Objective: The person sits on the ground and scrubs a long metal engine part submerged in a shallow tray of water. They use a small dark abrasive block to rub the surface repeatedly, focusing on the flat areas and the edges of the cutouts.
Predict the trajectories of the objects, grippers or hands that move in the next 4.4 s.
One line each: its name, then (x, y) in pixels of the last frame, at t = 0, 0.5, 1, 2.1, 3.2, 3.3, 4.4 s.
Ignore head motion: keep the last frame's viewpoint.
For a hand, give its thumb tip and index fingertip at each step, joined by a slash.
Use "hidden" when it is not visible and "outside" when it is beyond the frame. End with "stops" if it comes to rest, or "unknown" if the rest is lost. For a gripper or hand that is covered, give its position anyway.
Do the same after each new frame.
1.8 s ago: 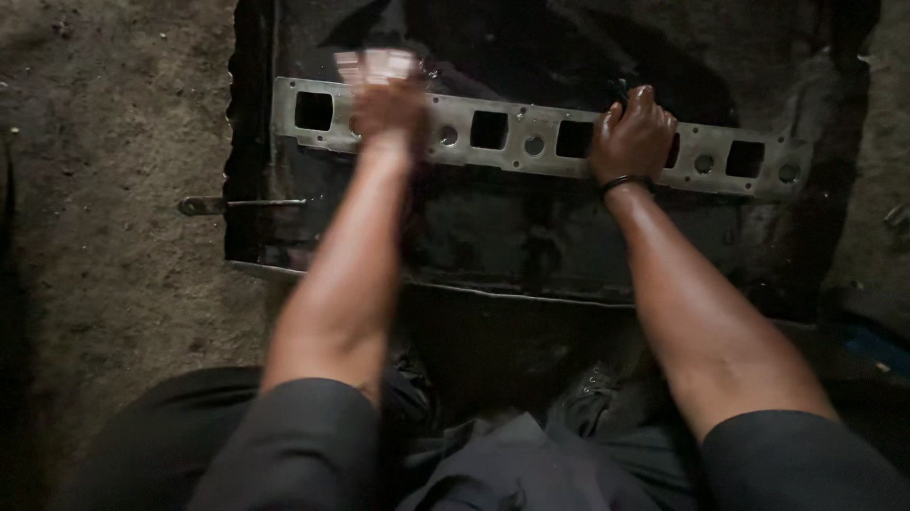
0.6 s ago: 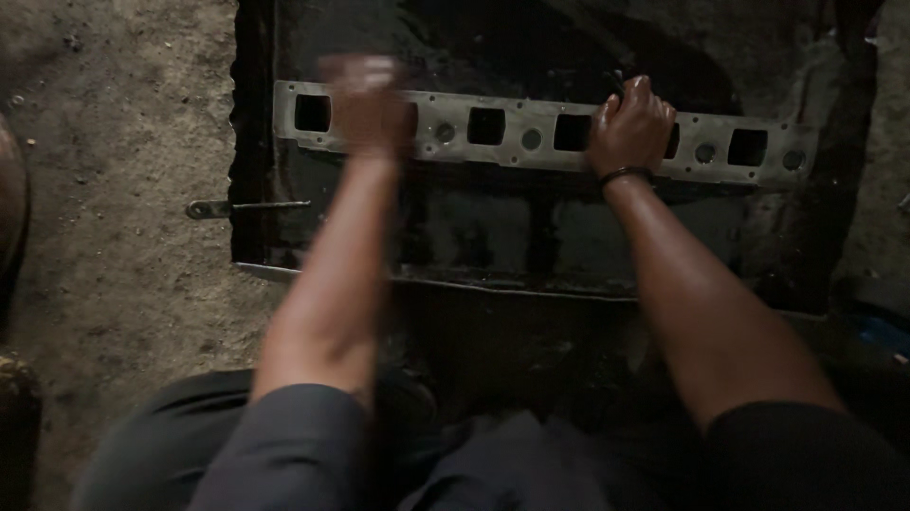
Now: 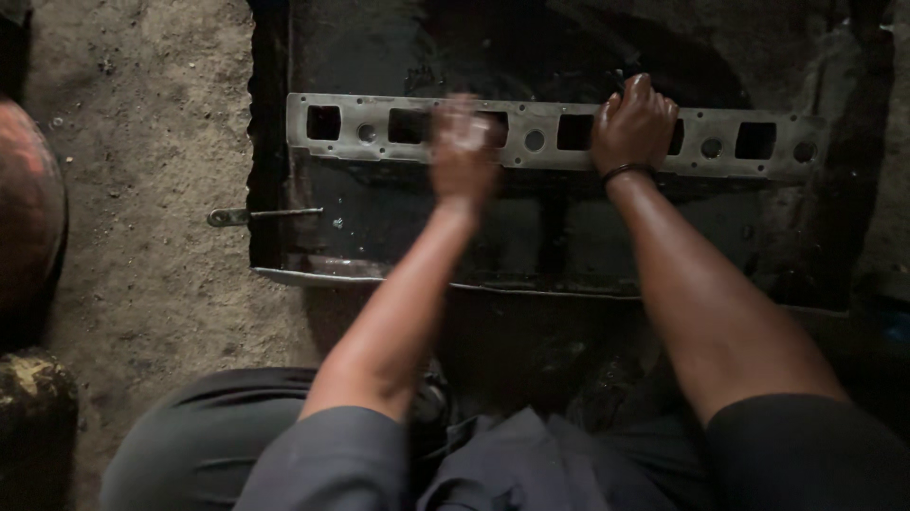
small dark abrasive block: (620, 81) (616, 80) (614, 83) (601, 104) outside outside hidden
left hand: (484, 125)/(485, 132) (574, 247)/(590, 227) (536, 250)/(531, 225) (612, 131)/(604, 95) outside outside (549, 270)/(536, 227)
right hand: (614, 96)/(625, 93) (612, 95)/(623, 90) (613, 96)/(620, 95) (628, 96)/(640, 91) (777, 70)/(757, 50) (773, 77)/(753, 58) (671, 163)/(677, 139)

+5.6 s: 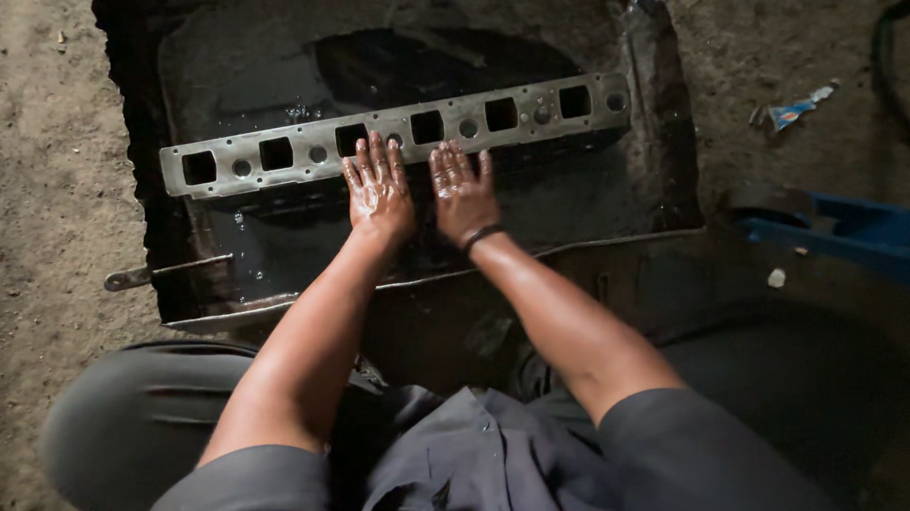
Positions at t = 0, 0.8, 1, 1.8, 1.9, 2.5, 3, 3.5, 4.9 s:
right hand: (457, 182)/(445, 142) (553, 159)/(561, 114) (548, 155)/(556, 106) (465, 190)/(444, 142) (506, 171)/(502, 124) (497, 176)/(496, 132) (436, 195)/(423, 152) (470, 183)/(459, 140) (502, 169)/(497, 127)

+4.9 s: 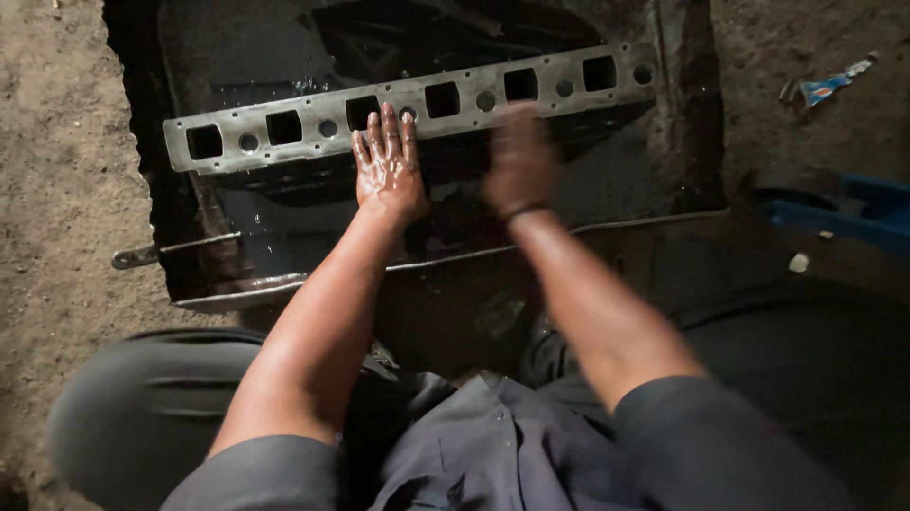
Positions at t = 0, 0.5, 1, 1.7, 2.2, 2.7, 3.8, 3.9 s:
left hand: (417, 189)/(403, 113) (436, 195)/(406, 115) (433, 197)/(406, 118) (421, 188)/(404, 119) (415, 187)/(409, 118) (415, 187)/(407, 117) (419, 193)/(409, 118) (419, 194)/(410, 117)
right hand: (517, 151)/(513, 106) (492, 166)/(477, 117) (500, 162)/(492, 116) (490, 168)/(479, 122) (515, 159)/(508, 109) (567, 138)/(577, 90) (624, 140)/(645, 88) (607, 139)/(624, 90)

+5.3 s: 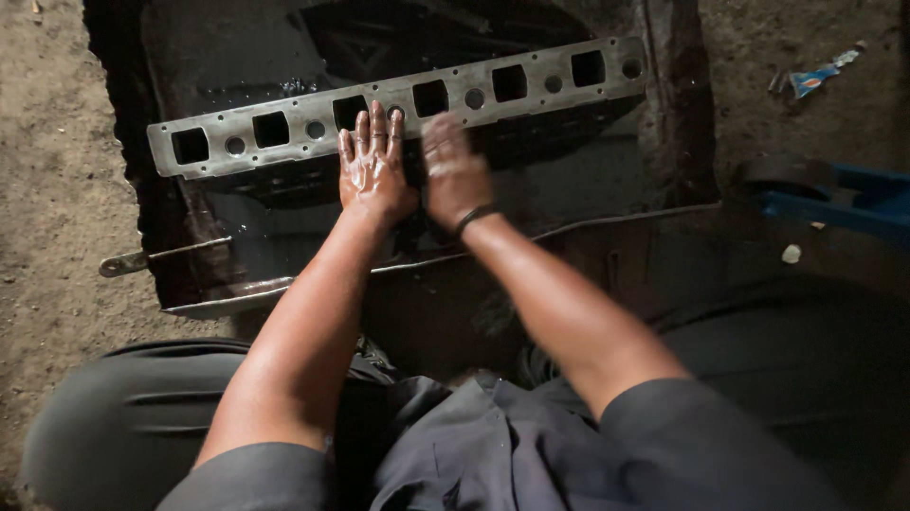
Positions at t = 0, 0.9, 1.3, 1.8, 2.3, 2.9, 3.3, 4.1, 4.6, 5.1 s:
left hand: (416, 180)/(395, 106) (416, 190)/(392, 107) (418, 192)/(395, 107) (416, 199)/(396, 111) (381, 183)/(351, 117) (379, 183)/(346, 122) (389, 188)/(373, 122) stops
right hand: (466, 160)/(450, 113) (560, 125)/(577, 66) (458, 169)/(447, 120) (488, 156)/(472, 101) (553, 133)/(560, 74) (571, 136)/(589, 79) (526, 134)/(525, 78) (528, 137)/(550, 90) (564, 118)/(575, 85) (519, 143)/(524, 96)

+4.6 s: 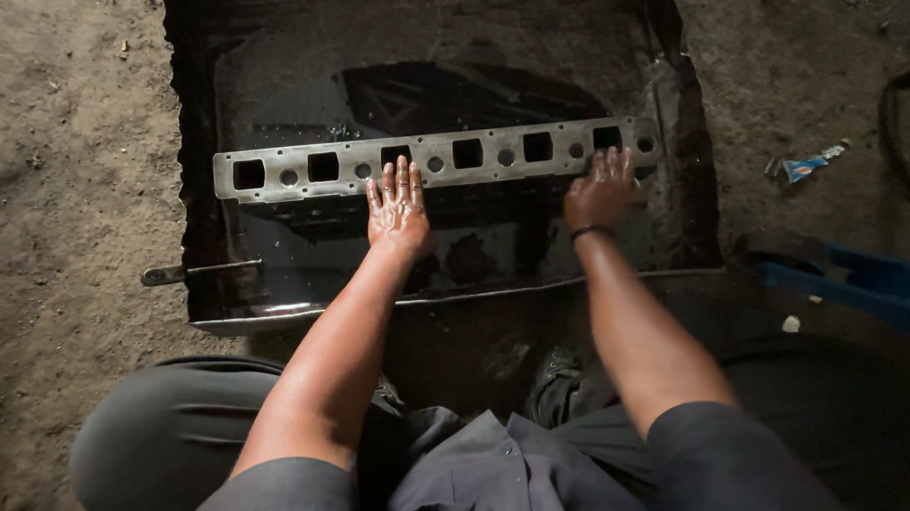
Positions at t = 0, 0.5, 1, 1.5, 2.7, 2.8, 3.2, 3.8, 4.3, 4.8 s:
left hand: (423, 231)/(411, 161) (423, 226)/(411, 162) (426, 227)/(413, 162) (424, 229)/(410, 162) (418, 223)/(409, 159) (423, 229)/(408, 164) (416, 213)/(408, 160) stops
right hand: (582, 176)/(592, 149) (539, 194)/(546, 154) (489, 219)/(487, 169) (502, 211)/(498, 157) (532, 205)/(535, 151) (488, 220)/(481, 164) (588, 189)/(608, 142) (597, 185)/(627, 140) (574, 195)/(584, 144) (532, 201)/(542, 154)

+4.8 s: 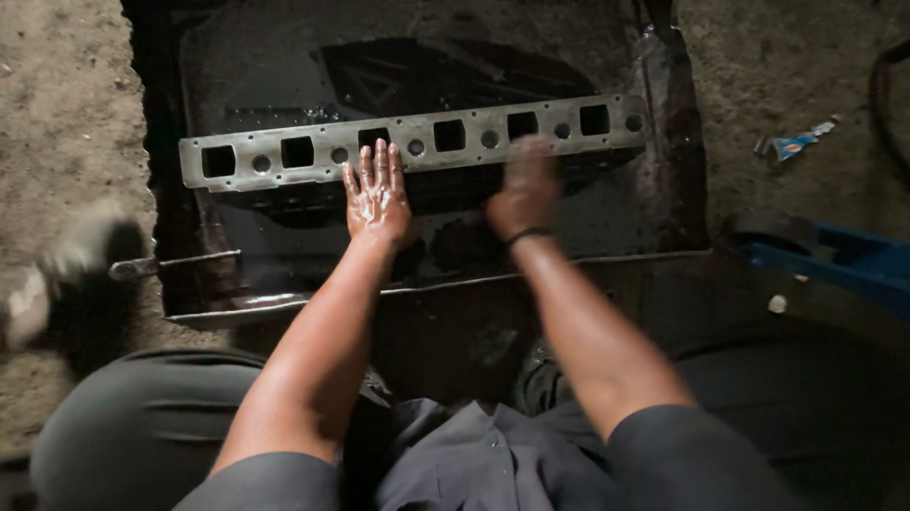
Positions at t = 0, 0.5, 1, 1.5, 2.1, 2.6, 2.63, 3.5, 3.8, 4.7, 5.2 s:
left hand: (399, 209)/(389, 144) (401, 200)/(389, 142) (404, 207)/(386, 144) (405, 203)/(389, 144) (407, 205)/(392, 142) (409, 210)/(394, 143) stops
right hand: (522, 189)/(532, 140) (543, 172)/(573, 130) (569, 133)/(613, 114) (585, 115)/(634, 97) (580, 121)/(628, 99) (580, 124)/(628, 101) (580, 124)/(628, 102) (579, 128)/(627, 103) stops

